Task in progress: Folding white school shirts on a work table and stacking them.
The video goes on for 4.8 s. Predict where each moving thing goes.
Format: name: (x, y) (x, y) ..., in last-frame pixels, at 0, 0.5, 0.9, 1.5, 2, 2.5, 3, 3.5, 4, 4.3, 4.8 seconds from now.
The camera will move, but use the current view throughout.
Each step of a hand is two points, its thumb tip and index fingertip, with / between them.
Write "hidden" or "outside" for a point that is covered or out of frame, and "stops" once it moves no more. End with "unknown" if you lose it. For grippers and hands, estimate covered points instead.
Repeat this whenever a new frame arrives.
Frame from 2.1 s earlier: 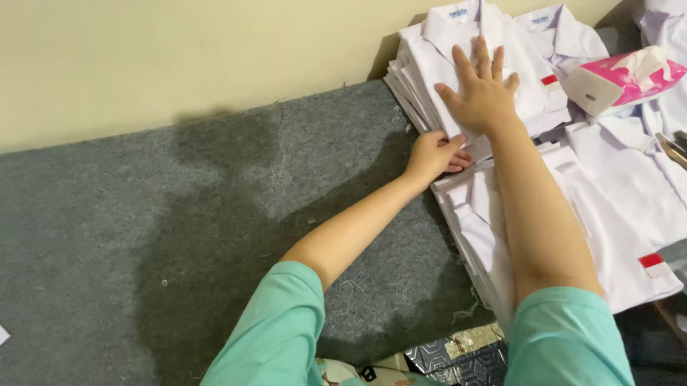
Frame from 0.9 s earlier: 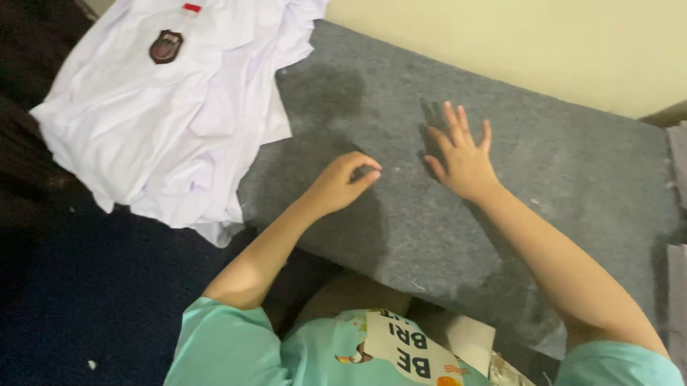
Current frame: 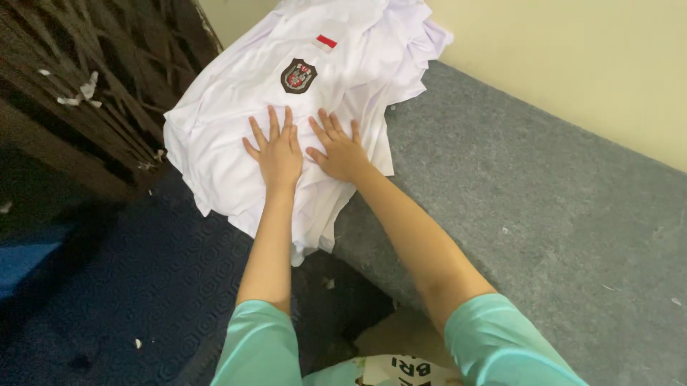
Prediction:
white school shirt with badge: (284, 107) (363, 144) (530, 248) (532, 258) (540, 292) (519, 275) (566, 231) (572, 245) (581, 253) (520, 252) (584, 210)
left hand: (293, 128)/(288, 110) (451, 190)/(449, 170) (566, 310)/(580, 301) (460, 187)/(440, 154) (426, 228)/(399, 188) (467, 206)/(478, 187) (469, 102)/(475, 54) (441, 199)/(409, 169) (422, 176)/(411, 146) (365, 167)/(372, 129) (442, 93)/(434, 66)
right hand: (307, 149)/(310, 119) (420, 139)/(422, 125) (678, 245)/(680, 251) (526, 381)/(545, 334) outside (620, 361)/(651, 353) outside outside outside outside outside

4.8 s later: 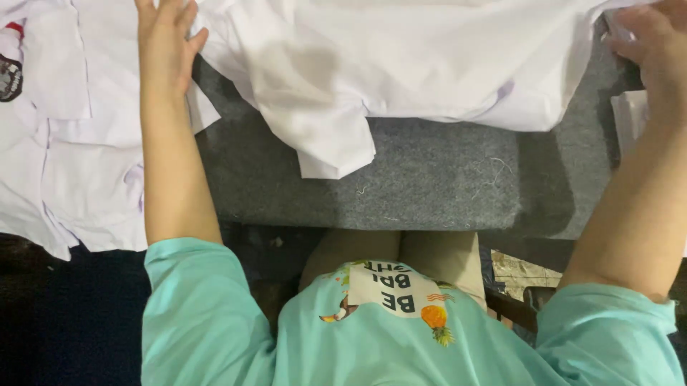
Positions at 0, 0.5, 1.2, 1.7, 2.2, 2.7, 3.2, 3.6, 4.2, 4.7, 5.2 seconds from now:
white school shirt with badge: (397, 54) (388, 77) (392, 57) (395, 43) (398, 73) (401, 83) (392, 87) (401, 87) (396, 84) stops
left hand: outside (287, 89)/(288, 102) outside (270, 110)/(268, 113) (263, 178)/(264, 199) (259, 197)/(267, 198) (243, 196)/(252, 207) (253, 121)/(251, 133) (250, 143)/(246, 153) (246, 139)/(233, 144) (244, 131)/(235, 125)
right hand: (627, 21)/outside (532, 121)/(535, 124) (615, 2)/(629, 3) (549, 107)/(548, 109) (571, 162)/(567, 162) (584, 169)/(587, 170) (575, 172)/(584, 160) (349, 230)/(345, 206) (341, 221)/(341, 207) (340, 223)/(334, 211) (339, 227)/(336, 223)

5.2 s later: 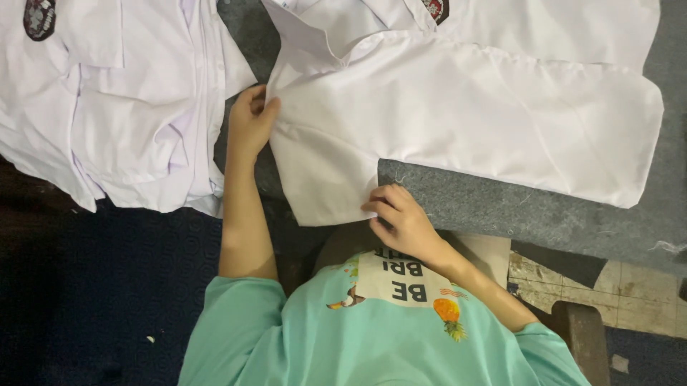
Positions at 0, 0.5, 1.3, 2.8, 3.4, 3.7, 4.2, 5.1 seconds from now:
white school shirt with badge: (453, 62) (453, 59) (439, 58) (436, 85) (447, 86) (447, 86) (457, 82) (450, 76)
left hand: (278, 98)/(268, 90) (270, 62)/(265, 50) (250, 10)/outside (268, 151)/(261, 140) (268, 92)/(247, 63) (377, 8)/outside outside outside
right hand: (370, 214)/(367, 211) (368, 219)/(363, 211) (610, 176)/(612, 178) (604, 210)/(627, 208) (676, 185)/outside (665, 95)/(665, 93) (635, 42)/(649, 59) outside

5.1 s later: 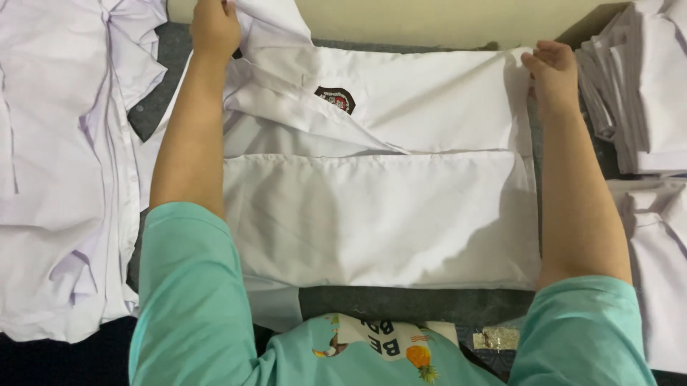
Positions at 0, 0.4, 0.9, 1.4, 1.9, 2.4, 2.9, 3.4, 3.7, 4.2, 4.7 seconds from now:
white school shirt with badge: (370, 155) (356, 151) (355, 154) (352, 170) (356, 180) (354, 184) (356, 187) (353, 176) (367, 165) (365, 168) (362, 172)
left hand: (229, 2)/(228, 6) (214, 39)/(201, 27) (192, 205)/(184, 221) (182, 232)/(189, 250) (191, 245)/(189, 254) (186, 263)/(182, 267) (151, 166)/(144, 141) (161, 113)/(121, 113) (114, 122)/(122, 115) (193, 139)/(167, 150) (174, 139)/(172, 139)
right hand: (531, 54)/(540, 44) (528, 138)/(532, 149) (531, 206)/(539, 217) (538, 268)/(540, 284) (539, 298)/(544, 311) (543, 299)/(541, 313) (544, 293)/(545, 311) (545, 282)/(547, 292) (545, 281)/(548, 294) (544, 265)/(553, 272) (542, 268)/(550, 279)

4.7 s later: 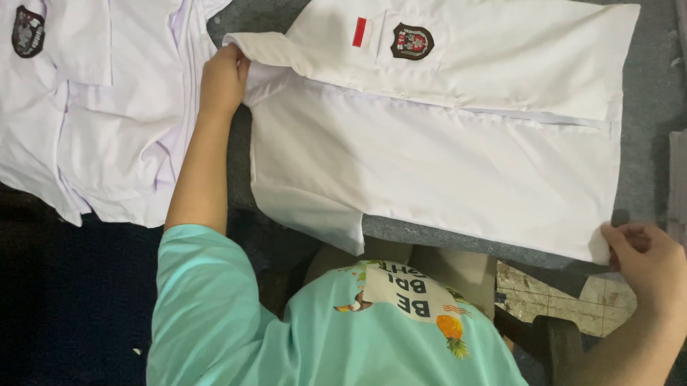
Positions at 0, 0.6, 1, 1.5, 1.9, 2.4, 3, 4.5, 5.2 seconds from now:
left hand: (243, 60)/(241, 61) (232, 75)/(232, 87) (231, 76)/(205, 60) (315, 113)/(301, 89) (323, 116)/(301, 86) (313, 105)/(294, 75) (331, 104)/(296, 69) (253, 183)/(240, 178) (256, 145)/(239, 133)
right hand: (607, 226)/(614, 239) (609, 171)/(622, 185) (610, 169)/(625, 188) (526, 154)/(540, 133) (577, 151)/(612, 133) (605, 131)/(613, 135) (566, 138)/(590, 122) (603, 242)/(607, 253) (645, 225)/(650, 221)

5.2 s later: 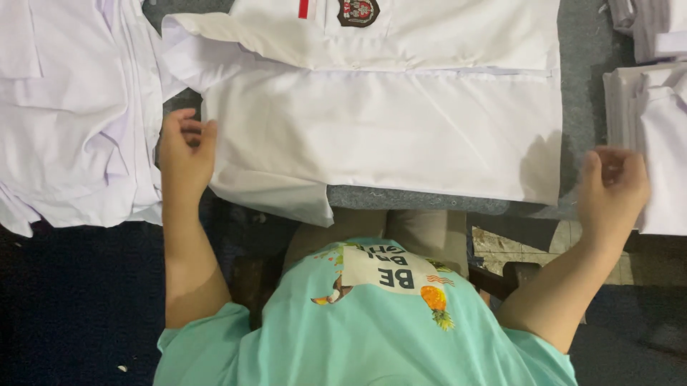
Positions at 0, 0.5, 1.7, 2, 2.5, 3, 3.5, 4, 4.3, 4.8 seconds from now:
white school shirt with badge: (381, 73) (382, 73) (387, 76) (387, 74) (384, 74) (384, 71) (384, 79) (391, 84) (383, 90) (383, 87)
left hand: (212, 123)/(193, 112) (250, 42)/(260, 68) (238, 54)/(224, 41) (233, 53)/(207, 40) (153, 10)/(199, 31) (193, 34)/(187, 33) (226, 5)/(208, 0) outside outside outside
right hand: (592, 157)/(596, 153) (566, 58)/(534, 74) (554, 78)/(575, 67) (551, 80)/(571, 68) (555, 80)/(574, 69) (555, 81)/(574, 69) (556, 55)/(568, 63) (566, 1)/(580, 15) outside outside

